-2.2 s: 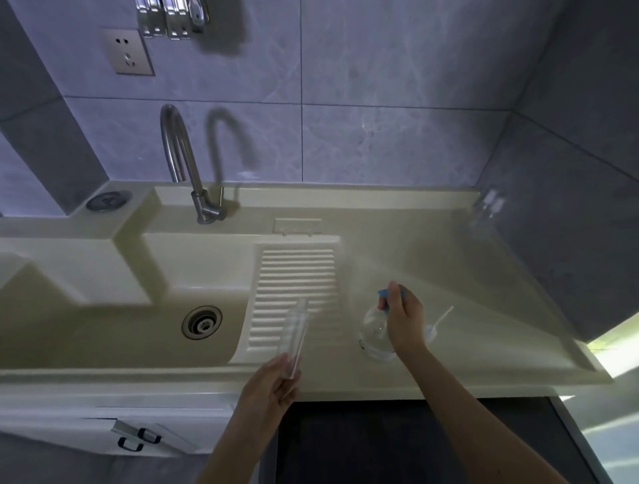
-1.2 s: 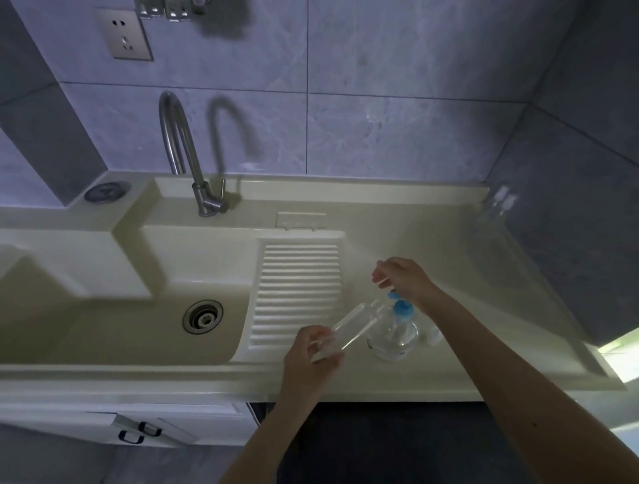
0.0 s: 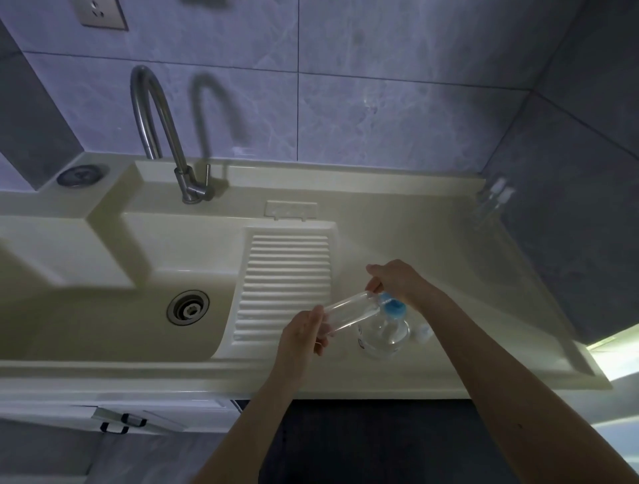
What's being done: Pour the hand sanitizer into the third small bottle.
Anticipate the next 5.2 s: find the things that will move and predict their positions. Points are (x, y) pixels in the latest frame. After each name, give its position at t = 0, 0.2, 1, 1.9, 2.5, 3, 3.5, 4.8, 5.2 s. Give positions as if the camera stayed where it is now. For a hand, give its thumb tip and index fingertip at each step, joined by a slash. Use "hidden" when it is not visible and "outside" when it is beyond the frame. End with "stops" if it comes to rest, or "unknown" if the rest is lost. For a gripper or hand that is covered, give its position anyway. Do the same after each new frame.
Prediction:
right hand: (367, 267)/(363, 292) (370, 273)/(364, 294) (381, 272)/(384, 291) (379, 272)/(379, 291) (382, 265)/(382, 288) (382, 261)/(378, 289) (386, 280)/(388, 296) (364, 288)/(378, 302) (383, 284)/(385, 296)

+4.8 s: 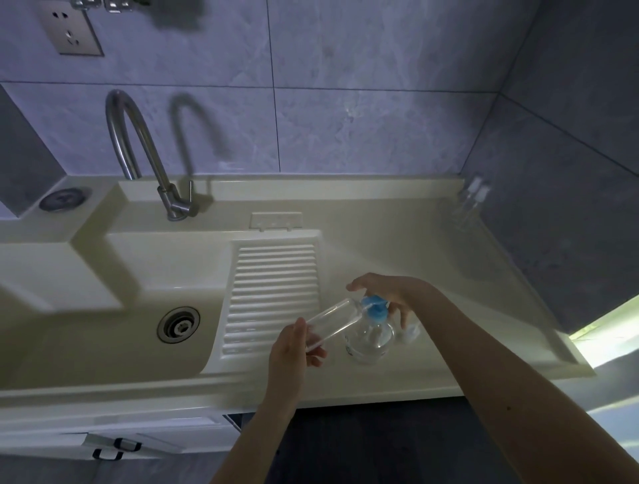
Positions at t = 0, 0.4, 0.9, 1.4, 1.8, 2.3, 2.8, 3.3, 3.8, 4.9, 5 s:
left hand: (300, 318)/(315, 329) (298, 317)/(313, 331) (299, 316)/(315, 330) (300, 318)/(316, 330) (297, 313)/(314, 329) (296, 301)/(319, 325) (296, 308)/(318, 332) (296, 328)/(318, 330) (301, 327)/(305, 321) (309, 329)/(301, 306) (308, 328)/(300, 307)
right hand: (346, 292)/(363, 304) (365, 287)/(368, 299) (366, 262)/(356, 281) (379, 282)/(360, 306) (384, 293)/(357, 303) (384, 286)/(357, 304) (378, 287)/(367, 321) (379, 289)/(357, 304) (382, 287)/(358, 315) (380, 291)/(356, 305) (377, 292)/(353, 307)

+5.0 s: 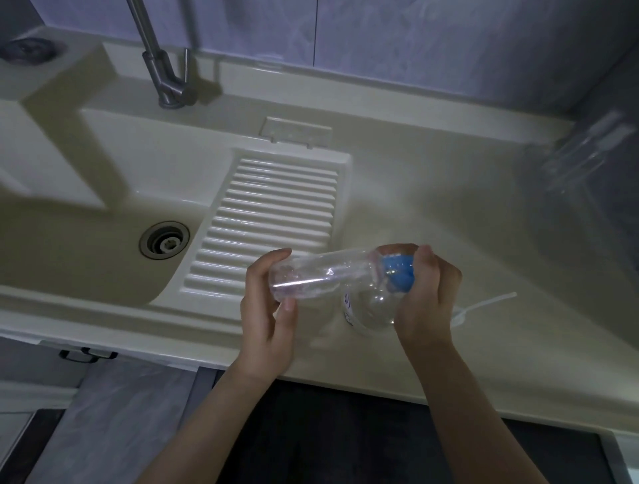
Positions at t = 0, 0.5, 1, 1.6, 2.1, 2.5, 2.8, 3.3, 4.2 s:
small clear plastic bottle: (327, 274) (322, 265) stops
right hand: (421, 248)/(374, 263) (417, 231)/(378, 272) (414, 236)/(370, 261) (413, 231)/(368, 257) (418, 229)/(371, 264) (414, 234)/(371, 264) stops

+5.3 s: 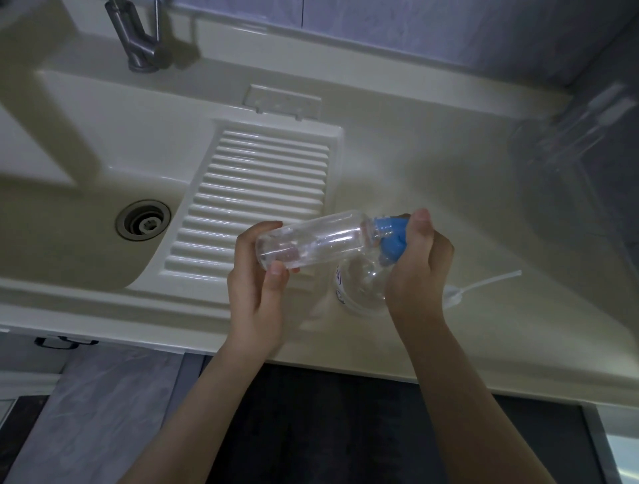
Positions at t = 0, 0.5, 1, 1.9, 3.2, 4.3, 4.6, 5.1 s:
right hand: (418, 210)/(375, 245) (410, 197)/(361, 238) (405, 207)/(375, 254) (410, 204)/(371, 249) (413, 202)/(379, 249) (409, 208)/(364, 234) (427, 204)/(383, 244) (411, 208)/(362, 225)

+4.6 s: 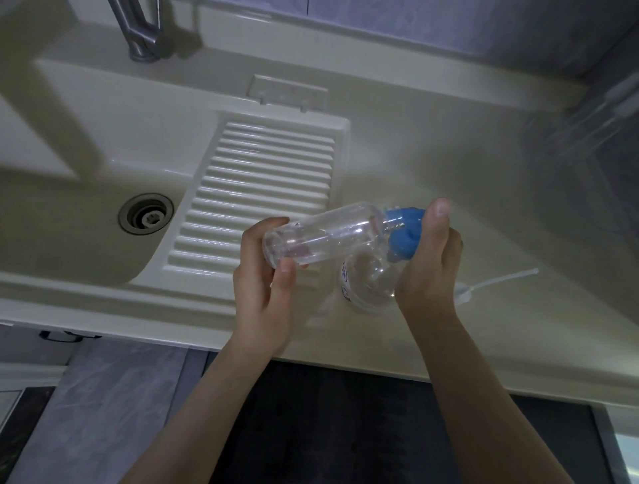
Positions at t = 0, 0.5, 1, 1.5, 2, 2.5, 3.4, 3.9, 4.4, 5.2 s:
left hand: (287, 244)/(288, 221) (285, 244)/(283, 220) (293, 253)/(288, 225) (300, 262)/(283, 220) stops
right hand: (443, 198)/(393, 240) (425, 203)/(372, 220) (436, 200)/(394, 249) (431, 202)/(384, 238) (425, 202)/(375, 225) (439, 196)/(396, 239) (436, 197)/(393, 237) (426, 201)/(383, 232) (431, 196)/(384, 233) (433, 195)/(375, 216)

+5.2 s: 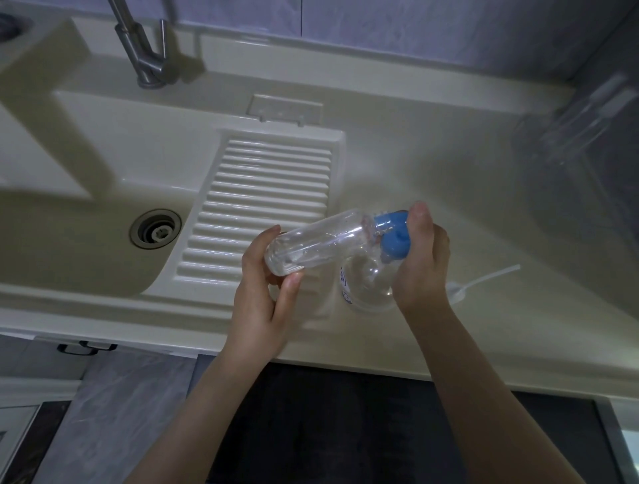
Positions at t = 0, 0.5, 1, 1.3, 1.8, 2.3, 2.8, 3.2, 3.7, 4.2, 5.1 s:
right hand: (416, 200)/(365, 222) (420, 204)/(371, 237) (412, 206)/(374, 237) (413, 212)/(379, 238) (480, 121)/(418, 158) (388, 124)/(363, 186) (379, 100)/(364, 163) (365, 122)/(347, 190) (399, 86)/(355, 160) (375, 111)/(352, 190) (360, 133)/(348, 178)

